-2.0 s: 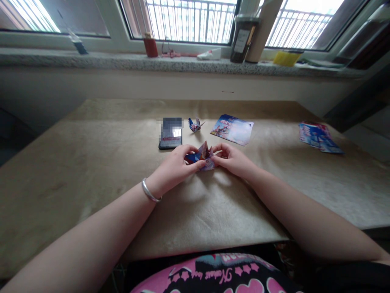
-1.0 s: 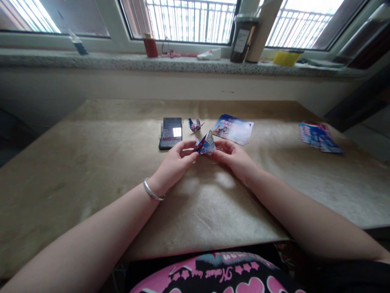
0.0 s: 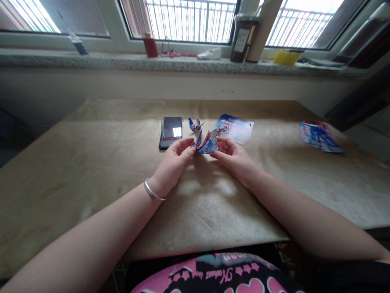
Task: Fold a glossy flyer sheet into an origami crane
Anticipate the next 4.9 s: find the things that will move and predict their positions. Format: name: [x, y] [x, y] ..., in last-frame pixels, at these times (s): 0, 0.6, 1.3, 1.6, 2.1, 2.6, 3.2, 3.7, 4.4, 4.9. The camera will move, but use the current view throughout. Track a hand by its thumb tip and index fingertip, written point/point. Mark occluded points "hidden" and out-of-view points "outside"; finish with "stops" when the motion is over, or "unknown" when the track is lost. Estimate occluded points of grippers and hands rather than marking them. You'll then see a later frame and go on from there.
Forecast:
partly folded blue and pink glossy flyer: [206, 145] [204, 145] [203, 146] [204, 146] [204, 146] [204, 146] [204, 148] [204, 151] stops
left hand: [199, 147]/[196, 140] [196, 145]/[194, 142] [197, 145]/[190, 147] [196, 145]/[189, 141] [199, 147]/[194, 144] [200, 147]/[196, 149] [203, 153]/[200, 148] [205, 157]/[204, 153] [208, 163]/[208, 157] [208, 163]/[206, 153]
right hand: [211, 153]/[213, 141] [214, 149]/[216, 140] [215, 145]/[221, 141] [214, 146]/[215, 141] [212, 148]/[213, 146] [213, 148]/[216, 148] [210, 153]/[211, 147] [208, 157]/[208, 150] [204, 163]/[205, 155] [206, 164]/[205, 153]

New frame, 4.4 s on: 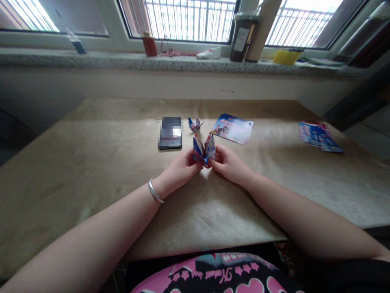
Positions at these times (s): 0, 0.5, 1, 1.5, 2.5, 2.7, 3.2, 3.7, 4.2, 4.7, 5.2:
left hand: [208, 163]/[209, 157] [208, 163]/[207, 153] [207, 167]/[209, 154] [206, 155]/[204, 154] [204, 152]/[202, 153] [201, 150]/[196, 146] [204, 154]/[200, 147] [205, 155]/[203, 151] [206, 156]/[203, 154] [206, 154]/[202, 154] [206, 157]/[203, 155]
right hand: [204, 163]/[205, 155] [206, 164]/[205, 153] [206, 168]/[202, 153] [207, 158]/[203, 153] [214, 149]/[214, 150] [211, 151]/[215, 153] [212, 151]/[215, 153] [208, 156]/[211, 153] stops

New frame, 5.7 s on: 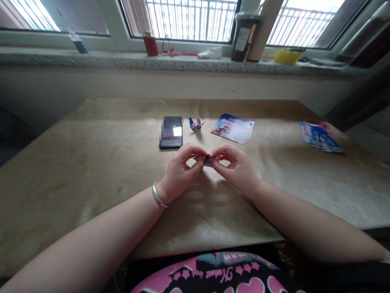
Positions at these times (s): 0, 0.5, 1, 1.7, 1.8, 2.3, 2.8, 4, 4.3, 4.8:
partly folded blue and pink glossy flyer: [207, 160] [208, 165] [209, 165] [209, 167] [210, 168] [207, 162] [206, 159] [206, 154] stops
left hand: [205, 159]/[206, 157] [208, 161]/[207, 158] [206, 163]/[209, 163] [205, 166]/[209, 167] [205, 166]/[210, 167] [207, 167]/[208, 163] [207, 167]/[209, 162] [206, 159]/[208, 154] [209, 166]/[208, 155] [206, 160]/[205, 152]
right hand: [210, 160]/[211, 159] [210, 161]/[212, 160] [211, 165]/[211, 163] [212, 168]/[210, 165] [212, 168]/[211, 166] [208, 165]/[207, 163] [207, 165]/[207, 161] [206, 159]/[210, 155] stops

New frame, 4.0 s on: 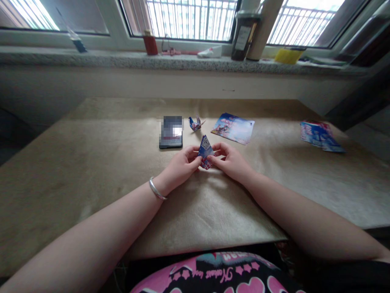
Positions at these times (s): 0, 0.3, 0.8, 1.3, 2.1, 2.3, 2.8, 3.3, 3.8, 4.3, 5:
left hand: [206, 158]/[208, 153] [209, 164]/[208, 153] [206, 159]/[205, 151] [201, 163]/[203, 150] [199, 163]/[206, 158] [201, 164]/[206, 159] [197, 167]/[206, 162] [192, 172]/[209, 164] [193, 172]/[207, 165] stops
right hand: [206, 158]/[209, 153] [207, 159]/[209, 154] [207, 156]/[210, 153] [209, 159]/[208, 149] [207, 162]/[204, 163] [209, 163]/[204, 166] [211, 165]/[206, 168] [215, 164]/[207, 169] [209, 162]/[201, 160] [209, 160]/[201, 154] [208, 159]/[202, 146]

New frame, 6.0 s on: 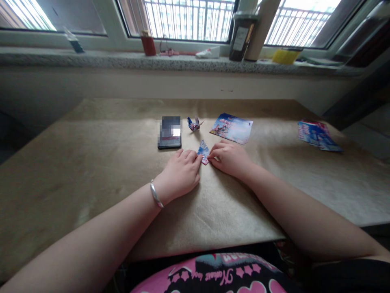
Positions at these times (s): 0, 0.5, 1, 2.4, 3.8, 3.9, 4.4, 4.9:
partly folded blue and pink glossy flyer: [204, 153] [204, 154] [205, 160] stops
left hand: [199, 172]/[203, 158] [196, 169]/[199, 161] [201, 174]/[206, 174] [192, 160]/[194, 160] [189, 161]/[188, 165] [188, 160]/[186, 164] [187, 160]/[183, 164] [188, 161]/[185, 162]
right hand: [210, 158]/[209, 160] [213, 158]/[212, 161] [209, 165]/[206, 161] [213, 162]/[213, 161] [211, 163]/[210, 164] [213, 163]/[212, 164] [214, 163]/[214, 164] [217, 162]/[217, 163]

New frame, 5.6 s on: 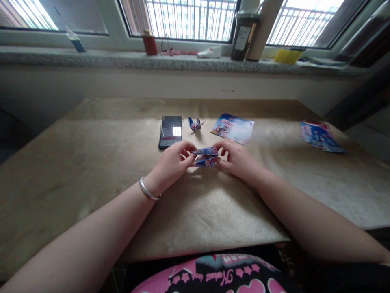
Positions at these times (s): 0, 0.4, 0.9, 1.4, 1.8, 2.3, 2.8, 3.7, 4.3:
partly folded blue and pink glossy flyer: [207, 157] [205, 156] [204, 158] [207, 160] [209, 160] [209, 160] [209, 157] [206, 165] [206, 167]
left hand: [196, 155]/[196, 154] [200, 153]/[200, 152] [201, 155]/[202, 151] [193, 151]/[196, 152] [191, 148]/[195, 145] [192, 150]/[197, 151] [196, 150]/[196, 146] [200, 167]/[200, 164] [194, 167]/[194, 167]
right hand: [217, 159]/[213, 152] [216, 154]/[216, 150] [215, 155]/[213, 155] [215, 156]/[214, 157] [217, 154]/[216, 156] [217, 155]/[216, 157] [216, 154]/[216, 153] [213, 164]/[211, 159] [214, 165]/[214, 165]

